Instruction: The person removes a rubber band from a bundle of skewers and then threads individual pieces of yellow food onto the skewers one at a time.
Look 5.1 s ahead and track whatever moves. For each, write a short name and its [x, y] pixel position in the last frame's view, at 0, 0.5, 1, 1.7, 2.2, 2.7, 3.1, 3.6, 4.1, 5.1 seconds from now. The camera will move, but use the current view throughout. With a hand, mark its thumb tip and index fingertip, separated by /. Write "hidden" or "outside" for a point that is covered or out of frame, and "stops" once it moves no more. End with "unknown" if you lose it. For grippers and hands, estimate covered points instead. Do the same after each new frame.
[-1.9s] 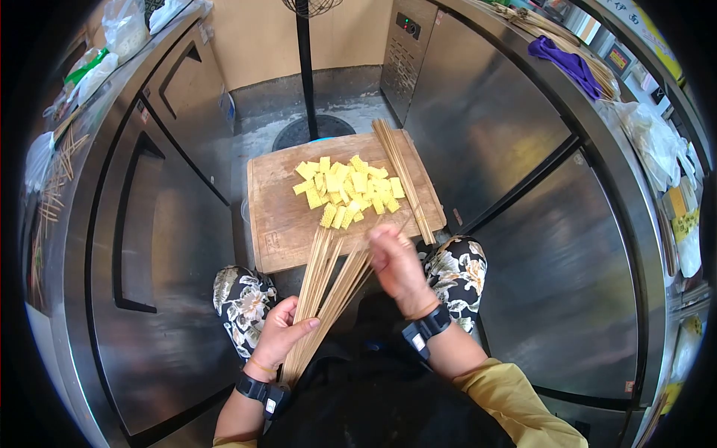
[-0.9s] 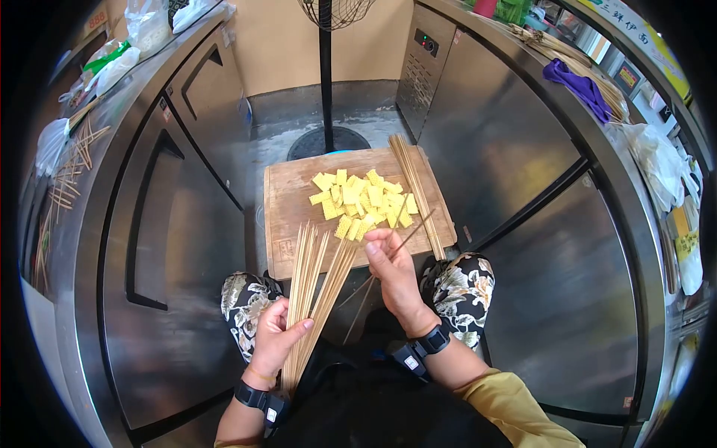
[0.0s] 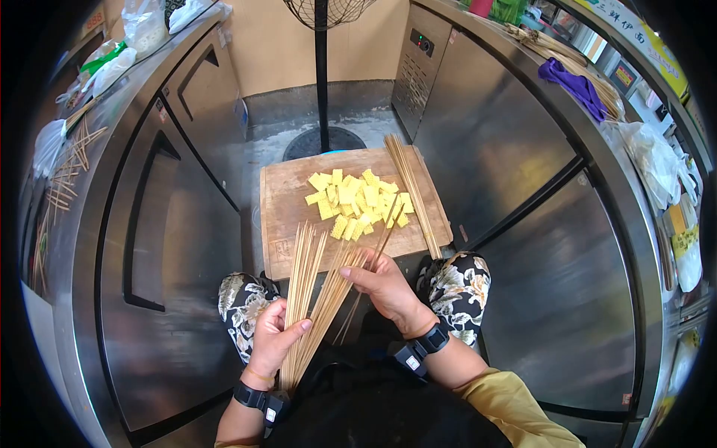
large bundle of bamboo skewers: [309, 302] [308, 303] [303, 305] [303, 307] [307, 306] [291, 301] [275, 304] [290, 306] [293, 306] [296, 309]
small bunch of bamboo skewers: [373, 264] [374, 264] [376, 266] [379, 268] [385, 267] [473, 224] [478, 234] [356, 254] [357, 260] [362, 263]
left hand: [310, 320]/[303, 310] [310, 321]/[304, 310] [302, 320]/[297, 305] [304, 320]/[297, 305] [309, 321]/[302, 307] [293, 315]/[287, 304] [275, 313]/[269, 301] [291, 321]/[283, 309] [295, 323]/[287, 306] [297, 321]/[290, 309]
right hand: [342, 269]/[339, 257] [341, 275]/[346, 268] [343, 273]/[354, 274] [351, 274]/[355, 275] [360, 271]/[363, 271] [481, 208]/[473, 208] [513, 210]/[502, 213] [319, 277]/[331, 261] [322, 276]/[316, 263] [327, 280]/[329, 280]

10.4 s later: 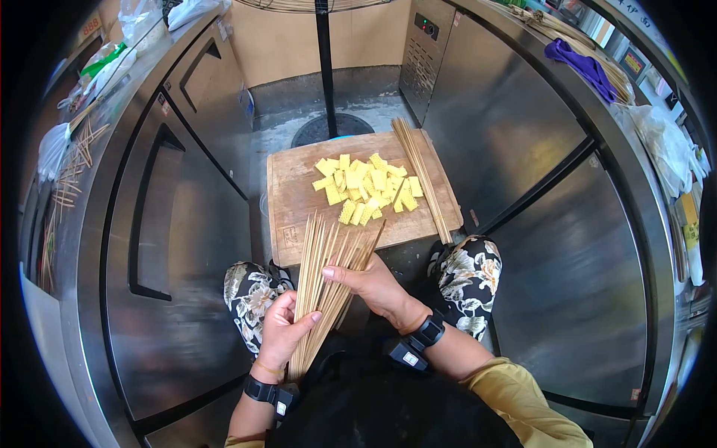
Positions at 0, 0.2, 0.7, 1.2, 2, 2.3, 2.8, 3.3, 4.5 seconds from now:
large bundle of bamboo skewers: [316, 298] [314, 298] [316, 297] [318, 296] [293, 291] [271, 289] [282, 292] [289, 293] [310, 298]
small bunch of bamboo skewers: [370, 252] [371, 252] [370, 252] [373, 252] [471, 218] [482, 220] [419, 238] [370, 242] [368, 247]
left hand: [319, 312]/[312, 301] [316, 310]/[311, 302] [318, 310]/[315, 303] [317, 309]/[314, 303] [291, 301]/[289, 291] [269, 298]/[268, 289] [274, 303]/[277, 295] [285, 309]/[283, 298] [310, 314]/[312, 304]
right hand: [327, 270]/[323, 256] [330, 270]/[327, 262] [327, 271]/[329, 266] [332, 268]/[330, 265] [491, 184]/[487, 179] [502, 193]/[490, 188] [406, 212]/[401, 222] [341, 253]/[346, 253] [320, 265]/[324, 258]

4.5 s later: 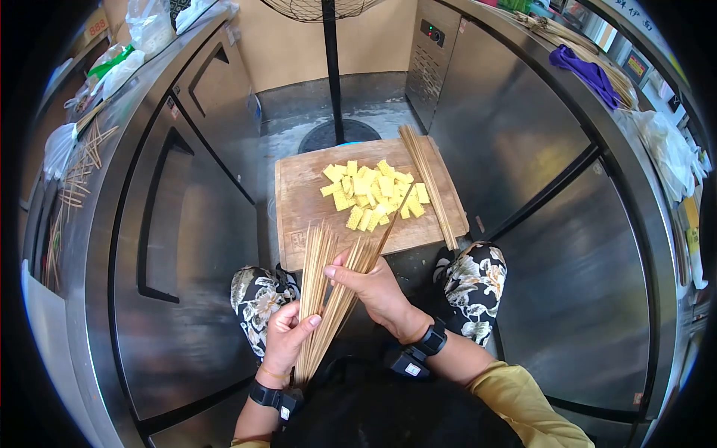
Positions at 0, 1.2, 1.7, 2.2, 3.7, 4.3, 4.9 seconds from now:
small bunch of bamboo skewers: [378, 253] [401, 240] [445, 224] [400, 233] [368, 246] stops
left hand: [319, 318]/[320, 308] [322, 317]/[322, 311] [309, 311]/[308, 305] [312, 314]/[310, 308] [314, 318]/[314, 318] [304, 312]/[314, 305] [305, 310]/[317, 300]
right hand: [329, 271]/[334, 264] [362, 239]/[365, 236] [448, 191]/[440, 188] [372, 226]/[361, 229] [323, 260]/[320, 248] [328, 262]/[324, 249] [331, 259]/[327, 249]

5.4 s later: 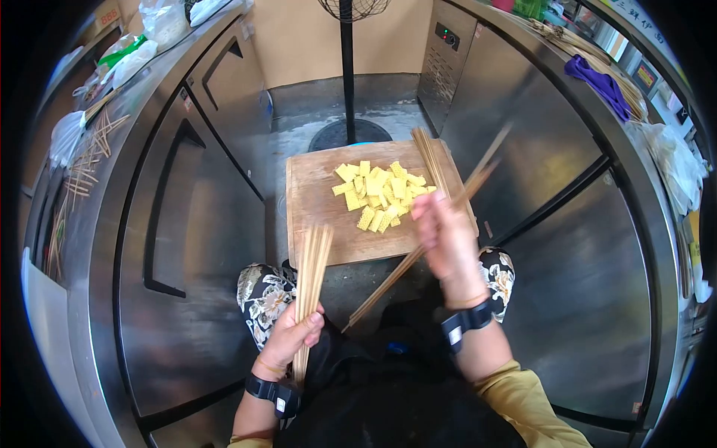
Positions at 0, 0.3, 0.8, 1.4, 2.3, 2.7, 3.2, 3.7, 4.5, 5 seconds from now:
large bundle of bamboo skewers: [307, 300] [282, 300] [284, 299] [256, 297] [289, 281] [290, 296] [298, 296] [380, 305] [472, 227] [455, 212]
small bunch of bamboo skewers: [431, 237] [449, 235] [332, 258] [275, 303] [95, 127] [84, 159] stops
yellow ridged food piece: hidden hidden hidden hidden hidden hidden hidden hidden [446, 194] [401, 204]
left hand: [319, 314]/[322, 312] [294, 303]/[296, 302] [300, 312]/[299, 300] [273, 306]/[271, 296] [300, 320]/[303, 300] [303, 312]/[306, 300] [309, 302]/[314, 292] [390, 323]/[390, 320] [438, 203]/[447, 190] [432, 184]/[434, 179]
right hand: [441, 192]/[419, 203] [470, 168]/[454, 182] [320, 283]/[320, 297] [349, 335]/[353, 341] [89, 115]/[100, 93] [332, 285]/[331, 283] [483, 368]/[492, 369] [384, 279]/[367, 287] [484, 175]/[475, 181] [454, 178]/[448, 181]

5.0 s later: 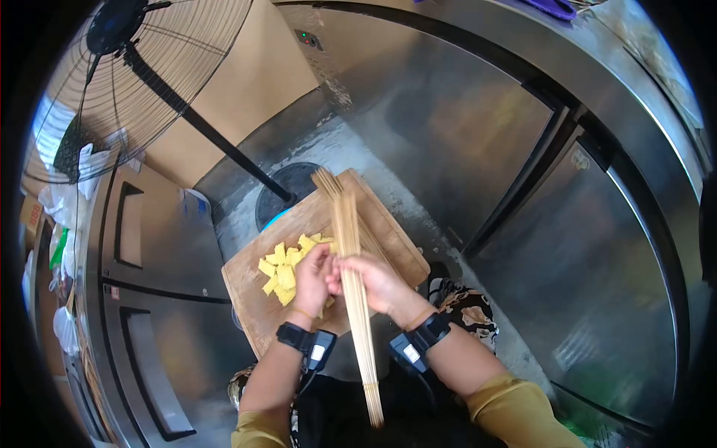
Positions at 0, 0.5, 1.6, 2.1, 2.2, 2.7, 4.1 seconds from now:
large bundle of bamboo skewers: [356, 300] [356, 328] [284, 322] [293, 322] [298, 323] [329, 340] [294, 313]
yellow ridged food piece: [306, 304] [258, 343] [246, 291] [262, 296] [267, 314] outside hidden
left hand: [334, 258]/[335, 250] [258, 350]/[260, 343] [250, 298]/[249, 291] [264, 304]/[258, 297] [268, 321]/[262, 314] outside [247, 283]/[248, 279]
right hand: [339, 259]/[334, 265] [319, 302]/[319, 299] [272, 327]/[274, 323] [280, 320]/[281, 313] [282, 319]/[284, 315] [298, 323]/[299, 320] [280, 314]/[285, 314]

